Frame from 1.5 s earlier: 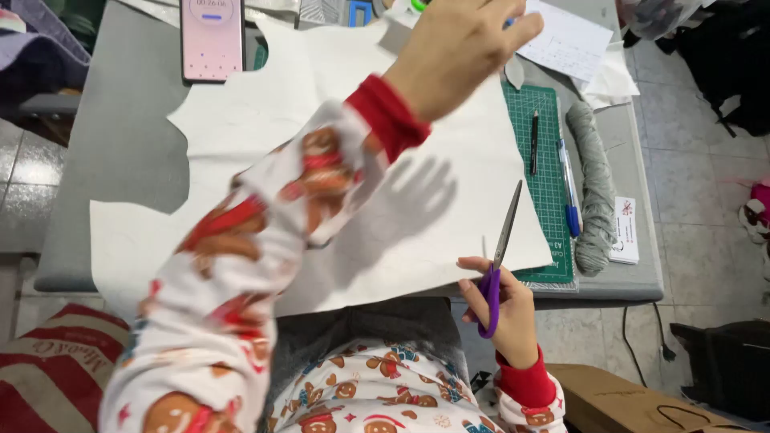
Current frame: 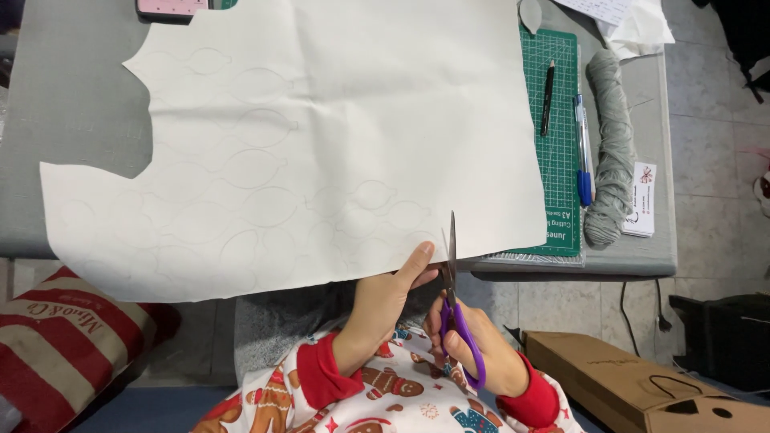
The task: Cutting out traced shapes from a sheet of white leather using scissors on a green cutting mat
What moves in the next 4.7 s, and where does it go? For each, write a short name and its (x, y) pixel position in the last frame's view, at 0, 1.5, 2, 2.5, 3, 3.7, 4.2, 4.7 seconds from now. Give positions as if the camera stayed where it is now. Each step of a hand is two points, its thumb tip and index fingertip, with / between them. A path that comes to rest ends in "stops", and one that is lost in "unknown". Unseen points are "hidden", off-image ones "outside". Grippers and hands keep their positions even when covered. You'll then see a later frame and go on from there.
purple-handled scissors: (452, 301) (460, 291) (451, 294) (445, 292) (441, 295) (439, 295) (441, 297) (468, 282)
left hand: (428, 247)/(424, 232) (427, 263)/(421, 238) (408, 255)/(393, 229) (413, 263)/(399, 242) (413, 264)/(401, 242) (412, 265)/(410, 258) (407, 266)/(393, 241) (410, 274)/(393, 245)
right hand: (446, 333)/(435, 338) (473, 327)/(463, 333) (456, 338)/(451, 340) (441, 328)/(438, 332) (440, 327)/(432, 333) (423, 320)/(430, 337) (430, 326)/(434, 338) (490, 320)/(488, 327)

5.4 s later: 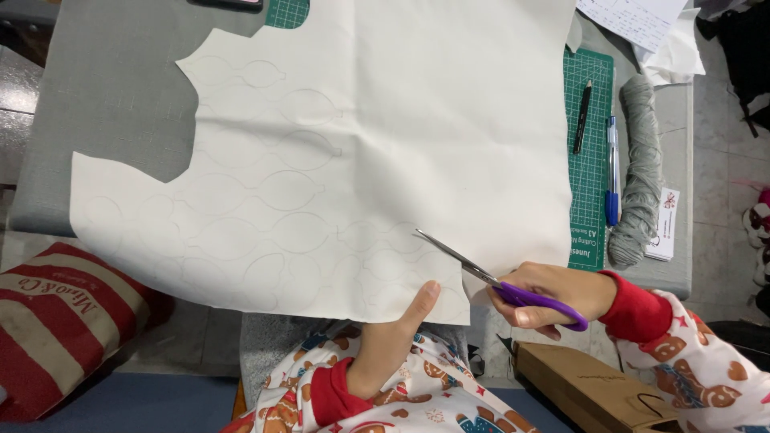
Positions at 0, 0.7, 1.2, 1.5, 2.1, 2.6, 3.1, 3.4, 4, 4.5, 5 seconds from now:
white leather sheet: (359, 156) (360, 162) (358, 161) (357, 161) (353, 167) (351, 167) (353, 168) (353, 167) (357, 169) stops
purple-handled scissors: (496, 283) (494, 270) (486, 276) (483, 278) (446, 251) (444, 251) (443, 251) (439, 250) (483, 310) (476, 273) (471, 257)
left hand: (438, 288)/(422, 260) (394, 292)/(385, 261) (410, 292)/(406, 276) (410, 293)/(404, 274) (408, 299)/(393, 266) (406, 299)/(390, 266) (407, 299)/(391, 265) (405, 298)/(381, 260) (412, 302)/(403, 275) (414, 309)/(402, 271) (416, 308)/(408, 276)
right hand: (515, 324)/(522, 324) (522, 308)/(528, 300) (513, 314)/(514, 312) (505, 320)/(501, 321) (421, 329)/(420, 360) (419, 333)/(413, 355) (408, 324)/(406, 342) (408, 319)/(408, 340) (496, 341)/(491, 362) (493, 299)/(516, 307) (492, 283)/(504, 290)

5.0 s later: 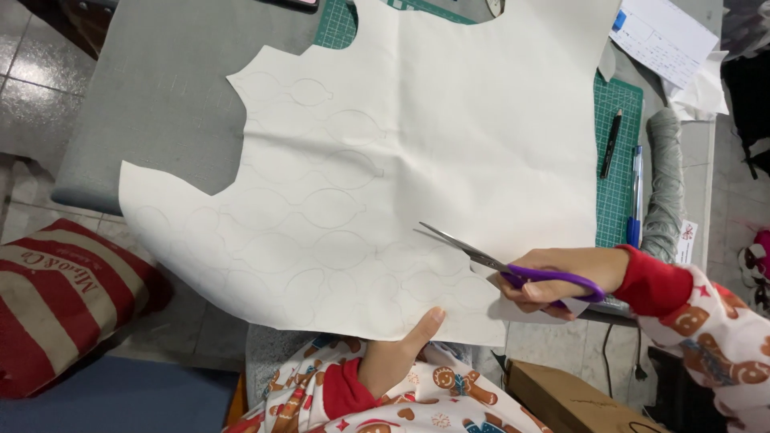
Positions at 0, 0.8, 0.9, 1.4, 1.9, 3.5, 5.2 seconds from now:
white leather sheet: (397, 174) (397, 178) (394, 177) (399, 180) (409, 190) hidden (428, 203)
purple-handled scissors: (503, 267) (489, 247) (484, 246) (476, 243) (500, 250) (465, 255) (415, 269)
left hand: (440, 313)/(432, 282) (444, 316)/(443, 288) (442, 313)/(441, 287) (443, 318)/(448, 297) (456, 326)/(470, 297) unknown
right hand: (526, 294)/(531, 302) (527, 264)/(529, 275) (520, 258)/(526, 272) (505, 259)/(521, 266) (542, 268)/(547, 274) (500, 286)/(514, 276) (459, 339)/(466, 331)

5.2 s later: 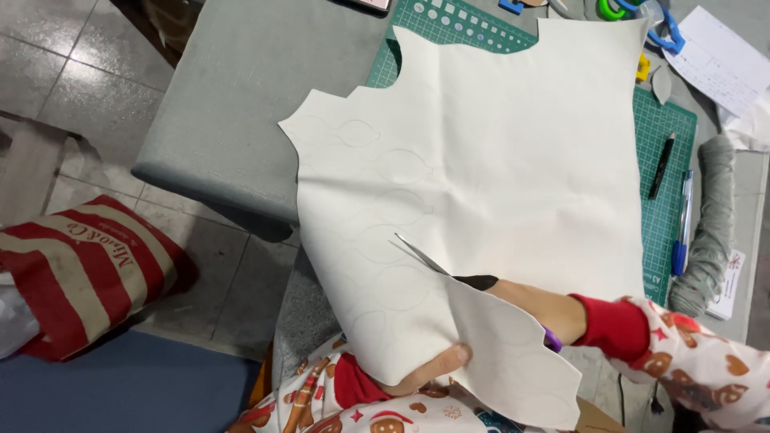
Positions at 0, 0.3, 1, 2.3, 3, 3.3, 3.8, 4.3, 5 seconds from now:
white leather sheet: (457, 210) (458, 201) (450, 203) (473, 202) (478, 212) (475, 212) (471, 213) (474, 214) (485, 214)
purple-handled scissors: (448, 274) (458, 308) (431, 263) (443, 313) (444, 327) (436, 328) (428, 322) (425, 319) (431, 316)
left hand: (439, 387)/(419, 376) (342, 367)/(349, 349) (379, 321)/(406, 354) (343, 256)/(333, 243) (365, 287)/(370, 246) (365, 280)/(373, 246) (365, 293)/(371, 268) (367, 303)/(372, 287) (389, 307)/(384, 270)
right hand: (489, 347)/(493, 340) (457, 352)/(472, 350) (443, 351)/(449, 339) (444, 365)/(402, 345) (446, 380)/(418, 361) (437, 375)/(408, 362) (424, 364)/(391, 338) (418, 353)/(383, 323) (422, 344)/(384, 329)

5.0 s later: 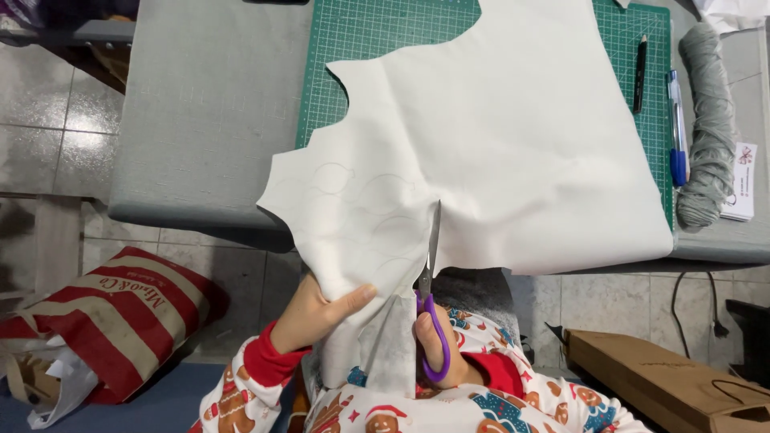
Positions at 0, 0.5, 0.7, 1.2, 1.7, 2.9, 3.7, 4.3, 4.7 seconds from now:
white leather sheet: (451, 174) (452, 175) (452, 174) (444, 174) (437, 176) (436, 182) (435, 183) (437, 178) (426, 173)
purple-handled scissors: (426, 289) (426, 283) (427, 284) (432, 275) (425, 271) (420, 265) (418, 264) (451, 260) (437, 229)
left hand: (380, 289)/(372, 255) (372, 294)/(377, 263) (372, 295)/(376, 264) (358, 295)/(364, 279) (354, 299)/(363, 278) (350, 310)/(360, 275) (343, 314)/(352, 273) (322, 234)/(323, 204) (327, 238)/(322, 218)
right hand: (419, 318)/(385, 311) (438, 310)/(412, 326) (431, 309)/(413, 327) (437, 313)/(431, 318) (430, 303)/(427, 314) (431, 298)/(421, 309) (412, 291)/(423, 308) (471, 294)/(466, 307) (444, 244)/(467, 264)

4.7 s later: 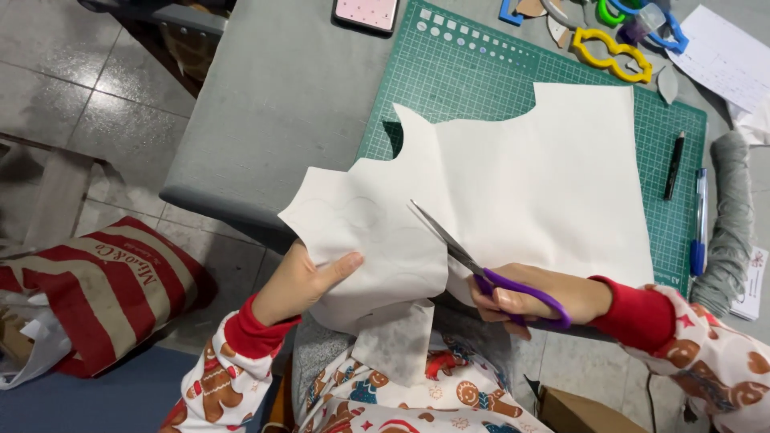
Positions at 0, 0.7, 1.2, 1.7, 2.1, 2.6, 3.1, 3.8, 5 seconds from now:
purple-handled scissors: (480, 272) (471, 255) (466, 255) (459, 250) (445, 251) (441, 249) (430, 249) (422, 243) (424, 244)
left hand: (367, 257)/(362, 236) (360, 258)/(352, 232) (362, 258)/(360, 234) (351, 243)/(347, 212) (360, 223)/(339, 184) (364, 225)/(345, 186) (361, 231)/(343, 190) (362, 229)/(353, 196) (367, 230)/(349, 245)
right hand: (489, 288)/(501, 310) (490, 285)/(505, 294) (490, 292)/(500, 291) (470, 292)/(489, 292) (466, 290)/(474, 289) (454, 287)/(470, 289) (441, 289)/(458, 288) (431, 286)/(449, 283) (436, 291)/(452, 276)

